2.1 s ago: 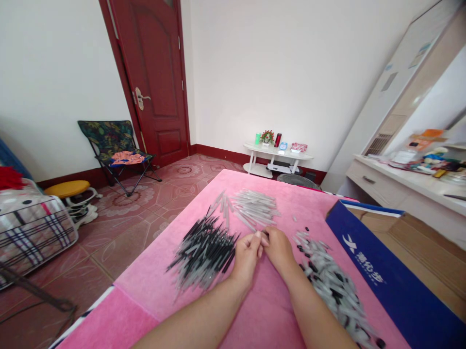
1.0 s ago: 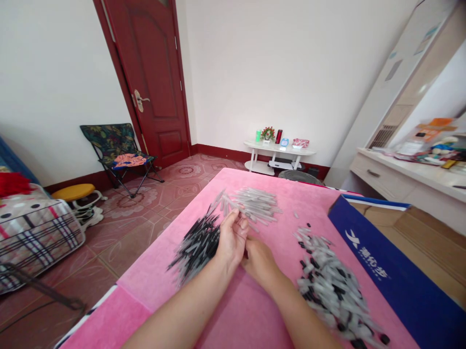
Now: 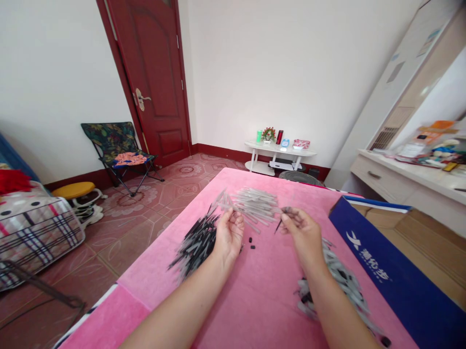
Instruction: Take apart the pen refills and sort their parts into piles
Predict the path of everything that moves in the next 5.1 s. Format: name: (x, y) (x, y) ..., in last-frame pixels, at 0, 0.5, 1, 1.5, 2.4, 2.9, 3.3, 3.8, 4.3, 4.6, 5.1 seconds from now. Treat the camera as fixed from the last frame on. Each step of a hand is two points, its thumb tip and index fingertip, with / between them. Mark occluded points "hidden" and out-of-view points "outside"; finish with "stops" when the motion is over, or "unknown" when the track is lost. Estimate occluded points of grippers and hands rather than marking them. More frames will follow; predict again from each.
translucent pen barrel: (233, 208) (243, 217) (253, 221) (283, 251) (249, 224) (251, 225) stops
black ink refill: (280, 222) (290, 208) (273, 215) hidden hidden hidden hidden hidden hidden hidden hidden
small black pen end plug: hidden hidden hidden hidden (276, 223) (274, 227) (275, 228) (275, 228) (274, 228) (274, 229) (267, 236)
left hand: (234, 210)/(235, 211) (246, 217)/(246, 217) (252, 221)/(251, 220) (277, 250)/(284, 251) (253, 226)/(252, 226) (255, 227)/(256, 227) (256, 228)/(256, 226) (256, 229)/(256, 227) (256, 228)/(256, 227) (256, 229)/(256, 227) (250, 226)/(254, 227)
right hand: (284, 217)/(282, 211) (286, 211)/(286, 210) (278, 217)/(277, 212) (308, 261)/(309, 258) (278, 225)/(277, 222) (274, 228)/(275, 225) (276, 221)/(277, 234) (273, 226)/(276, 233) (273, 227)/(276, 235) (274, 226)/(277, 234) (285, 230)/(284, 233)

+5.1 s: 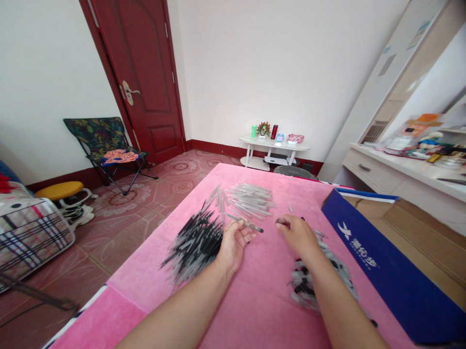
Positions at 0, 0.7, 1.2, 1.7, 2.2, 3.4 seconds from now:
translucent pen barrel: (247, 223) (262, 237) (266, 237) (266, 231) (273, 236) (270, 237)
small black pen end plug: (261, 231) (255, 258) (254, 260) hidden hidden hidden
translucent pen cap: hidden (291, 223) (284, 214) (296, 213) (293, 226) (287, 232)
left hand: (244, 221)/(248, 222) (264, 233)/(273, 234) (268, 236)/(276, 242) (267, 235)/(273, 232) (273, 243)/(274, 237) (270, 239)/(270, 243)
right hand: (279, 224)/(278, 226) (290, 229)/(286, 224) (287, 211)/(288, 211) (289, 218)/(290, 215) (292, 228)/(289, 224) (281, 234)/(284, 233)

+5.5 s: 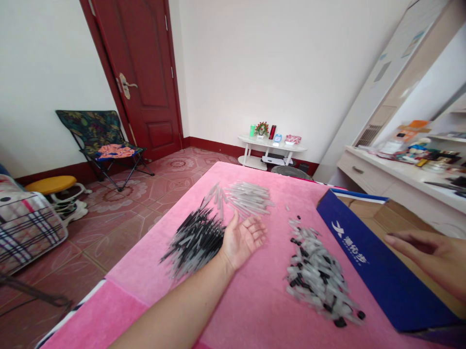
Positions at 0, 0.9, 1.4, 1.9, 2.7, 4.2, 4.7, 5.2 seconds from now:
translucent pen barrel: hidden hidden (243, 208) (219, 198) (217, 199) (234, 214) stops
left hand: (238, 211)/(258, 218) (221, 194)/(225, 205) (236, 203)/(237, 207) (228, 197)/(230, 197) (224, 196)/(226, 196) (239, 210)/(239, 209) stops
right hand: (382, 241)/(387, 239) (242, 235)/(237, 235) (255, 219)/(253, 219) (242, 237)/(238, 231) (225, 262)/(217, 265) (302, 231)/(297, 230) (302, 241)/(295, 238) (284, 226)/(284, 224)

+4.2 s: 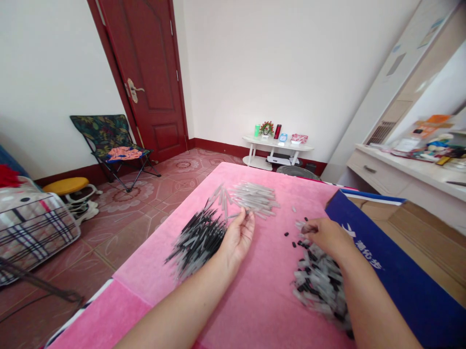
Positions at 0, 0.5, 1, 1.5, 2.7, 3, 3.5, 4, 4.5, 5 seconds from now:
translucent pen barrel: (238, 215) (239, 215) (240, 215) (242, 215) (244, 215) (246, 215) (247, 215) (247, 215) (248, 216) (256, 226)
small black pen end plug: hidden hidden hidden (269, 215) (269, 216) (272, 216) (270, 217) (268, 219) (270, 219) (253, 246)
left hand: (244, 211)/(244, 210) (244, 212)/(244, 210) (246, 212)/(245, 211) (250, 212)/(250, 212) (250, 213)/(253, 214) (252, 213)/(254, 213) (252, 213)/(254, 214) (253, 215)/(255, 216) (253, 215)/(255, 215) (258, 218)/(265, 221)
right hand: (310, 234)/(304, 233) (310, 245)/(302, 241) (291, 228)/(290, 227) (272, 216)/(271, 212) (271, 216)/(270, 215) (274, 211)/(272, 222) (271, 215)/(273, 225) (271, 219)/(273, 223) (272, 214)/(273, 230) (301, 231)/(299, 231)

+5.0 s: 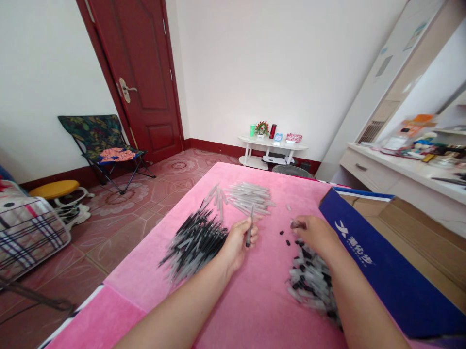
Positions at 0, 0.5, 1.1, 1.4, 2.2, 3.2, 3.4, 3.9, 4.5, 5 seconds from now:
translucent pen barrel: (250, 226) (259, 227) (263, 229) (267, 233) (265, 235) (393, 193) hidden hidden hidden hidden
translucent pen barrel: hidden hidden hidden hidden hidden hidden hidden hidden (248, 210) (213, 194)
translucent pen cap: hidden (294, 226) (286, 218) (288, 222) (279, 227) (392, 172) hidden hidden hidden hidden
left hand: (252, 218)/(260, 220) (261, 226)/(267, 226) (263, 229)/(269, 229) (268, 232)/(273, 235) (268, 236)/(270, 241) (249, 221)/(265, 229) (250, 222)/(265, 231) (250, 222)/(261, 235) (249, 222)/(255, 225) (217, 195)/(221, 197)
right hand: (295, 229)/(293, 229) (295, 231)/(291, 229) (284, 224)/(282, 221) (286, 222)/(283, 219) (275, 227)/(275, 229) (382, 206)/(388, 200) unknown

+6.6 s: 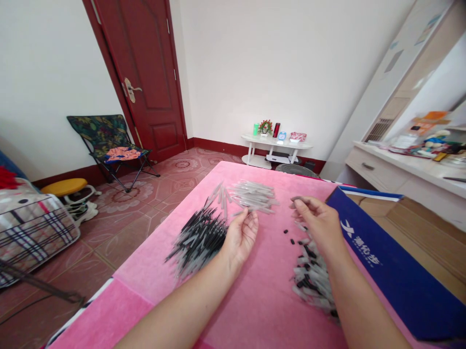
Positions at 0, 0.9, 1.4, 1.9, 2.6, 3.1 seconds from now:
left hand: (248, 212)/(247, 211) (253, 216)/(255, 219) stops
right hand: (297, 204)/(292, 201) (280, 220)/(278, 217) (278, 222)/(274, 219) (277, 222)/(275, 219) (273, 215)/(276, 230) (276, 214)/(275, 229)

